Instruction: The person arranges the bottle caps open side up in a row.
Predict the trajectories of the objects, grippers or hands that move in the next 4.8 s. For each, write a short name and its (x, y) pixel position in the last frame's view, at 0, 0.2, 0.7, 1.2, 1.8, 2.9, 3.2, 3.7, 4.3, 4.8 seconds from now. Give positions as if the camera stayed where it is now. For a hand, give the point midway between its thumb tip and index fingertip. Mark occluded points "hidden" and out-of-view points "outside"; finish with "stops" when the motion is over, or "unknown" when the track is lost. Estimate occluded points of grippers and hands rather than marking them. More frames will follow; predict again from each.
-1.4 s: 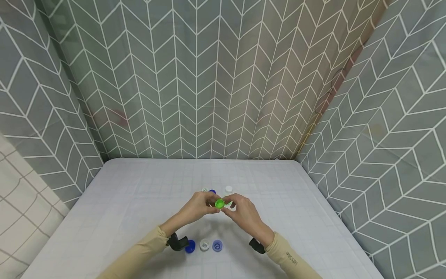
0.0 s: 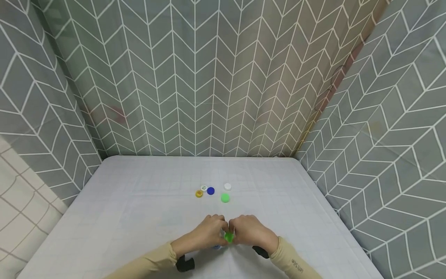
left hand: (228, 244) (227, 247) (227, 246) (226, 231) (219, 207) (223, 202) stops
right hand: (230, 241) (229, 243) (230, 243) (227, 224) (229, 205) (229, 200) stops

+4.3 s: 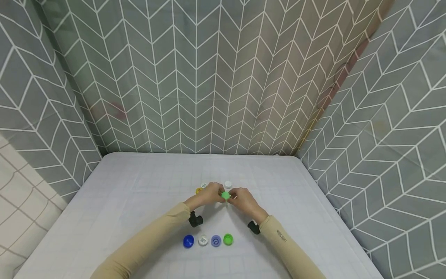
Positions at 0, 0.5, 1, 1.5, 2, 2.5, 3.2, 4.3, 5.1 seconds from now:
mint green bottle cap: (226, 195) (226, 195) (229, 197) (231, 204) (234, 204) (234, 204) (234, 206) (238, 218) (241, 234)
left hand: (224, 201) (224, 200) (228, 203) (230, 210) (232, 210) (232, 209) (231, 210) (238, 225) (240, 242)
right hand: (226, 200) (227, 198) (229, 202) (231, 208) (232, 208) (234, 208) (233, 209) (240, 223) (243, 240)

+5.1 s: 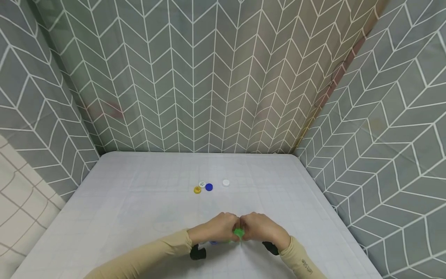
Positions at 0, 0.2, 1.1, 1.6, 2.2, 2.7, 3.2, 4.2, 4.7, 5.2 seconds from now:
yellow bottle cap: (197, 189) (197, 189) (197, 189) (197, 189) (197, 189) (197, 189) (196, 192) (198, 191) (203, 190) (216, 192)
left hand: (238, 240) (238, 241) (227, 224) (206, 207) (192, 192) (192, 191) (194, 195) (196, 194) (201, 193) (214, 195)
right hand: (241, 238) (239, 240) (225, 223) (211, 208) (201, 197) (197, 196) (198, 195) (200, 193) (205, 193) (217, 195)

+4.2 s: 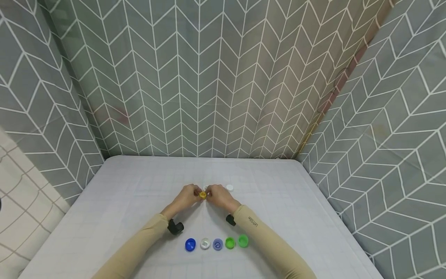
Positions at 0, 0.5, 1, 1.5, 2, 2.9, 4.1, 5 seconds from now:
yellow bottle cap: (203, 195) (207, 194) (221, 196) (230, 199) (234, 202) (236, 202) (242, 202) (257, 222)
left hand: (200, 199) (205, 197) (218, 199) (228, 204) (232, 205) (232, 203) (241, 206) (255, 227)
right hand: (204, 197) (209, 197) (221, 199) (230, 202) (234, 204) (234, 204) (243, 208) (256, 226)

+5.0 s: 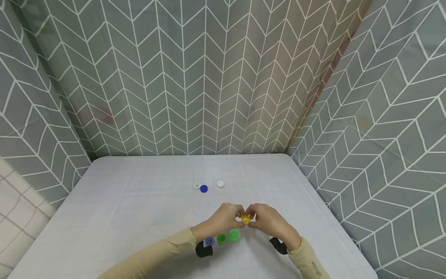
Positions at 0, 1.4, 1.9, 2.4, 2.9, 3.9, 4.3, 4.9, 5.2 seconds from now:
yellow bottle cap: (246, 219) (246, 234) stops
left hand: (245, 224) (245, 238) (233, 230) (207, 208) (195, 192) (201, 193) stops
right hand: (246, 223) (242, 234) (231, 223) (216, 207) (206, 194) stops

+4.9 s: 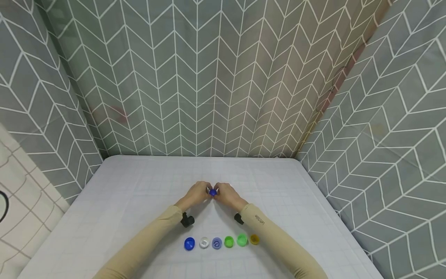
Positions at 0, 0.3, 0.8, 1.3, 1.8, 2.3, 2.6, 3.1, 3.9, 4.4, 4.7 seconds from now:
small dark blue bottle cap: (213, 192) (214, 193) (217, 194) (220, 199) (224, 200) (225, 200) (226, 197) (232, 198) (229, 200) (240, 201) (251, 204)
left hand: (210, 196) (211, 196) (214, 199) (218, 203) (222, 204) (224, 204) (224, 202) (228, 202) (228, 205) (238, 205) (250, 208)
right hand: (212, 195) (213, 195) (216, 198) (220, 202) (223, 203) (224, 202) (226, 200) (230, 202) (229, 202) (239, 204) (251, 208)

